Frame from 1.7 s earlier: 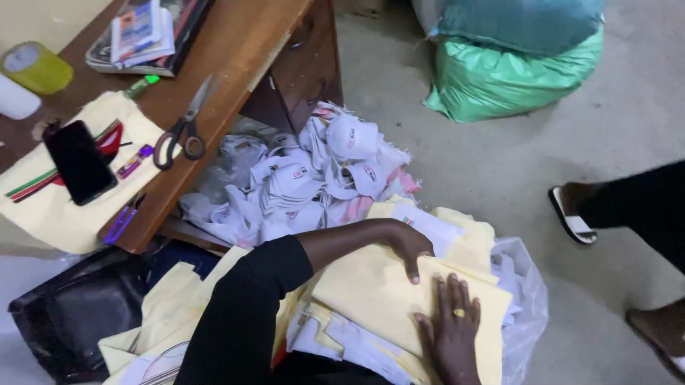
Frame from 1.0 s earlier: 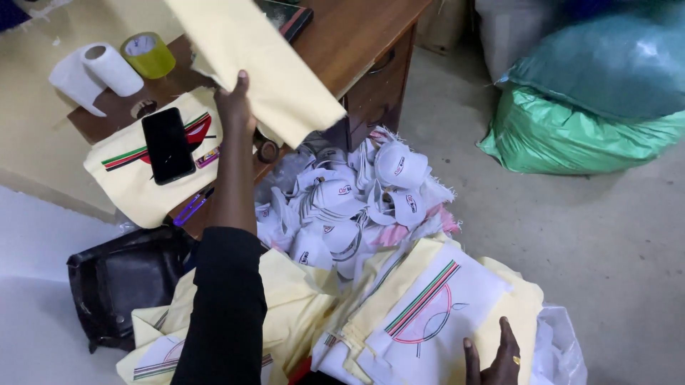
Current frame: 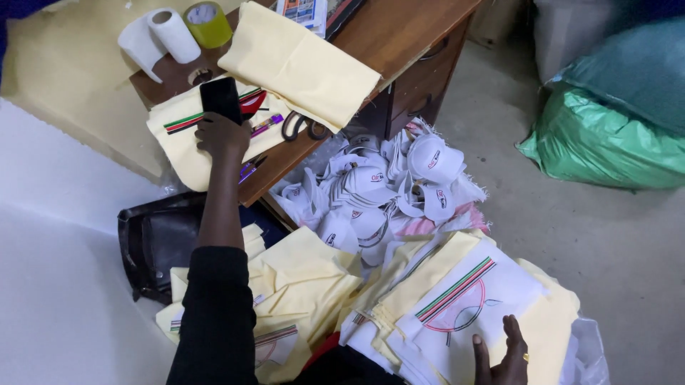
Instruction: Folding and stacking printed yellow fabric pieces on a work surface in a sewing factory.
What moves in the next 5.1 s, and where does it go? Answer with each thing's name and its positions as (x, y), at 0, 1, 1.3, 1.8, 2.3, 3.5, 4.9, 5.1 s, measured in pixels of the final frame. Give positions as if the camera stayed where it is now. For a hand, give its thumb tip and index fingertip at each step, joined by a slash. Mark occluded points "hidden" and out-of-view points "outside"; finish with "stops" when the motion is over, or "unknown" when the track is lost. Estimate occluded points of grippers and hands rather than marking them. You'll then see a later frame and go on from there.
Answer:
black smartphone: (222, 107) (272, 172) (269, 175) (259, 180) stops
purple lighter: (265, 125) (265, 125) (265, 125) (264, 124) (261, 164) stops
bundle of embroidered yellow fabric: (203, 137) (203, 137) (203, 137) (203, 137) (203, 137) (183, 43) (488, 332) (488, 333)
left hand: (250, 121)/(200, 114) (273, 205)/(250, 167) (266, 207)/(248, 174) (257, 133)/(260, 129) (256, 170)/(247, 151) (147, 45)/(131, 33) (434, 309)/(467, 318) (438, 321)/(442, 332)
right hand: (478, 340)/(512, 319) (469, 334)/(493, 315) (463, 330)/(484, 310) (369, 289)/(369, 269) (344, 284)/(343, 263) (432, 285)/(413, 278) (523, 379)/(573, 377) (513, 382)/(576, 361)

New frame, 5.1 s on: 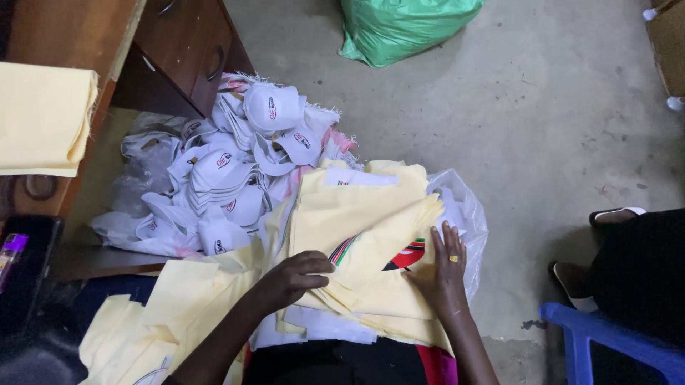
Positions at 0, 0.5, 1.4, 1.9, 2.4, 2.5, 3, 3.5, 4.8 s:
bundle of embroidered yellow fabric: (364, 255) (365, 252) (370, 247) (376, 249) (367, 249) (369, 251) (369, 250) (375, 252) (371, 242)
left hand: (317, 276)/(324, 283) (309, 239)/(310, 218) (357, 197)/(345, 200) (389, 228)/(400, 207) (378, 231)/(358, 234) (381, 232)/(375, 230) (379, 229)/(365, 229) (390, 224)/(401, 222) (369, 202)/(378, 189)
right hand: (406, 273)/(433, 230) (408, 244)/(401, 228) (389, 199)/(387, 206) (390, 200)/(386, 209) (391, 201)/(382, 201) (392, 199)/(383, 201) (396, 196)/(385, 197) (392, 198)/(383, 200) (396, 219)/(388, 209)

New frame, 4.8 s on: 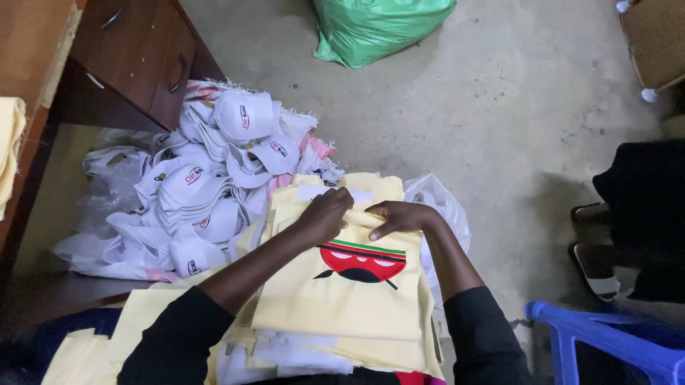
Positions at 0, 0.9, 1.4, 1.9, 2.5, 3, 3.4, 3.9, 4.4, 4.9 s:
bundle of embroidered yellow fabric: (342, 273) outside (333, 172) outside outside outside outside stops
embroidered yellow fabric piece: hidden hidden hidden hidden (164, 337) (164, 337) (164, 337) (129, 369) (345, 223) (379, 282)
left hand: (343, 224)/(351, 210) (289, 274)/(299, 272) (296, 176)/(304, 166) (280, 341)/(292, 332) (246, 359)/(270, 346) (272, 300)/(266, 303) (219, 313)/(221, 320) (159, 322)/(137, 338) (278, 199)/(302, 190) outside/(381, 285)
right hand: (370, 243)/(363, 230) (400, 298)/(386, 291) (465, 192)/(444, 181) (383, 356)/(367, 344) outside/(365, 365) (299, 335)/(298, 287) (307, 334)/(298, 293) (304, 333)/(291, 309) (315, 270)/(313, 250) (436, 231)/(441, 217)

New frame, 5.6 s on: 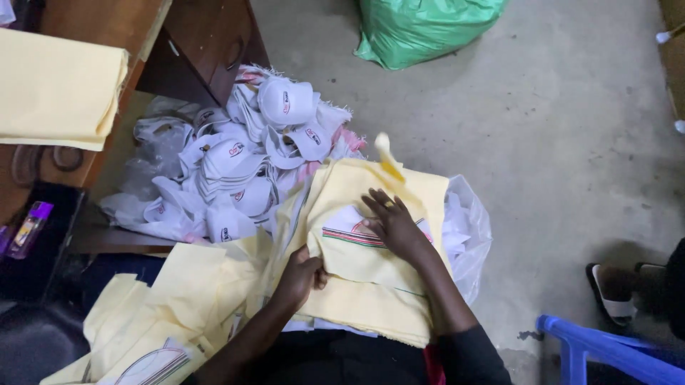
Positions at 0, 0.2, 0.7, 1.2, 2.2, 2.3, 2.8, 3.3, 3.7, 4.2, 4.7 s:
embroidered yellow fabric piece: (369, 233) (375, 224) (386, 191) (426, 162) (372, 247) stops
embroidered yellow fabric piece: hidden hidden hidden hidden (184, 291) (184, 291) (200, 302) (264, 255) (380, 194) (406, 224) (416, 115)
left hand: (323, 262)/(330, 255) (321, 238)/(326, 245) (346, 181)/(347, 186) (355, 152)/(359, 153) (302, 292)/(292, 294) (253, 285)/(263, 280) (188, 318)/(192, 317) (274, 183)/(270, 205) (400, 228)/(417, 225) (354, 266)/(367, 233) (364, 82)/(380, 58)
right hand: (365, 221)/(364, 200) (373, 290)/(373, 244) (452, 223)/(450, 215) (475, 201)/(467, 196) (401, 337)/(401, 320) (406, 338)/(409, 328) (380, 304)/(371, 270) (319, 303)/(316, 234) (401, 235)/(405, 251) (464, 251)/(456, 247) (493, 90)/(479, 98)

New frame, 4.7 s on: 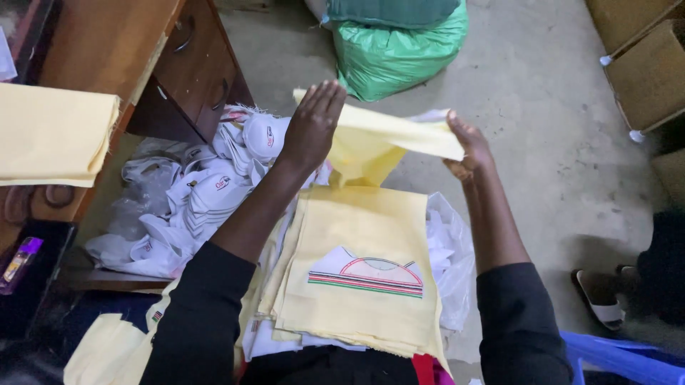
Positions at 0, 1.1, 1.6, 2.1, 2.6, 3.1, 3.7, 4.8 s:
embroidered yellow fabric piece: (377, 137) (346, 265) (340, 262) (339, 264) (341, 261) (344, 265) stops
left hand: (333, 112)/(344, 91) (290, 310)/(300, 307) (288, 284)/(287, 283) (278, 318)/(279, 318) (317, 278)/(308, 276) (290, 332)/(291, 325) (293, 324)/(285, 316) (288, 307)/(286, 305)
right hand: (446, 113)/(436, 121) (415, 303)/(437, 292) (310, 287)/(312, 283) (325, 278)/(322, 281) (333, 278)/(327, 281) (320, 274)/(320, 285) (321, 278)/(323, 291) (303, 298)/(316, 294)

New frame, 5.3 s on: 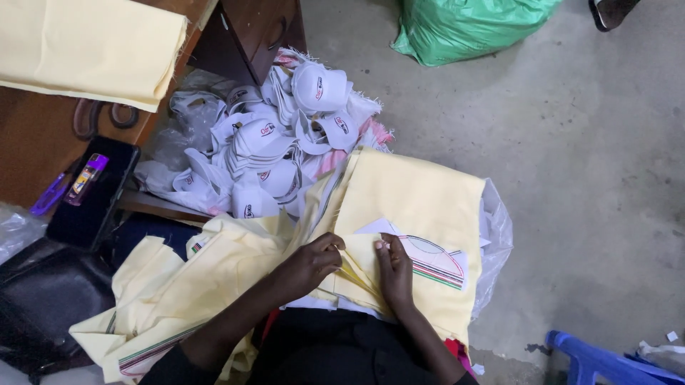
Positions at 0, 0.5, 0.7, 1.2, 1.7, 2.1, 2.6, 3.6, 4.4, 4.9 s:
left hand: (338, 268)/(337, 270) (343, 264)/(344, 266) (344, 265)/(344, 267) (355, 257)/(357, 258) (350, 299)/(350, 278) (333, 286)/(335, 290) (371, 254)/(373, 250) (329, 268)/(338, 266) (348, 270)/(336, 255) (366, 262)/(360, 248)
right hand: (381, 242)/(375, 236) (371, 265)/(356, 258) (356, 259)/(355, 263) (373, 250)/(367, 251) (375, 252)/(376, 250) (373, 253)/(379, 260) (364, 260)/(368, 255) (367, 252)/(371, 253) (363, 254)/(365, 252) (361, 255)/(372, 259)

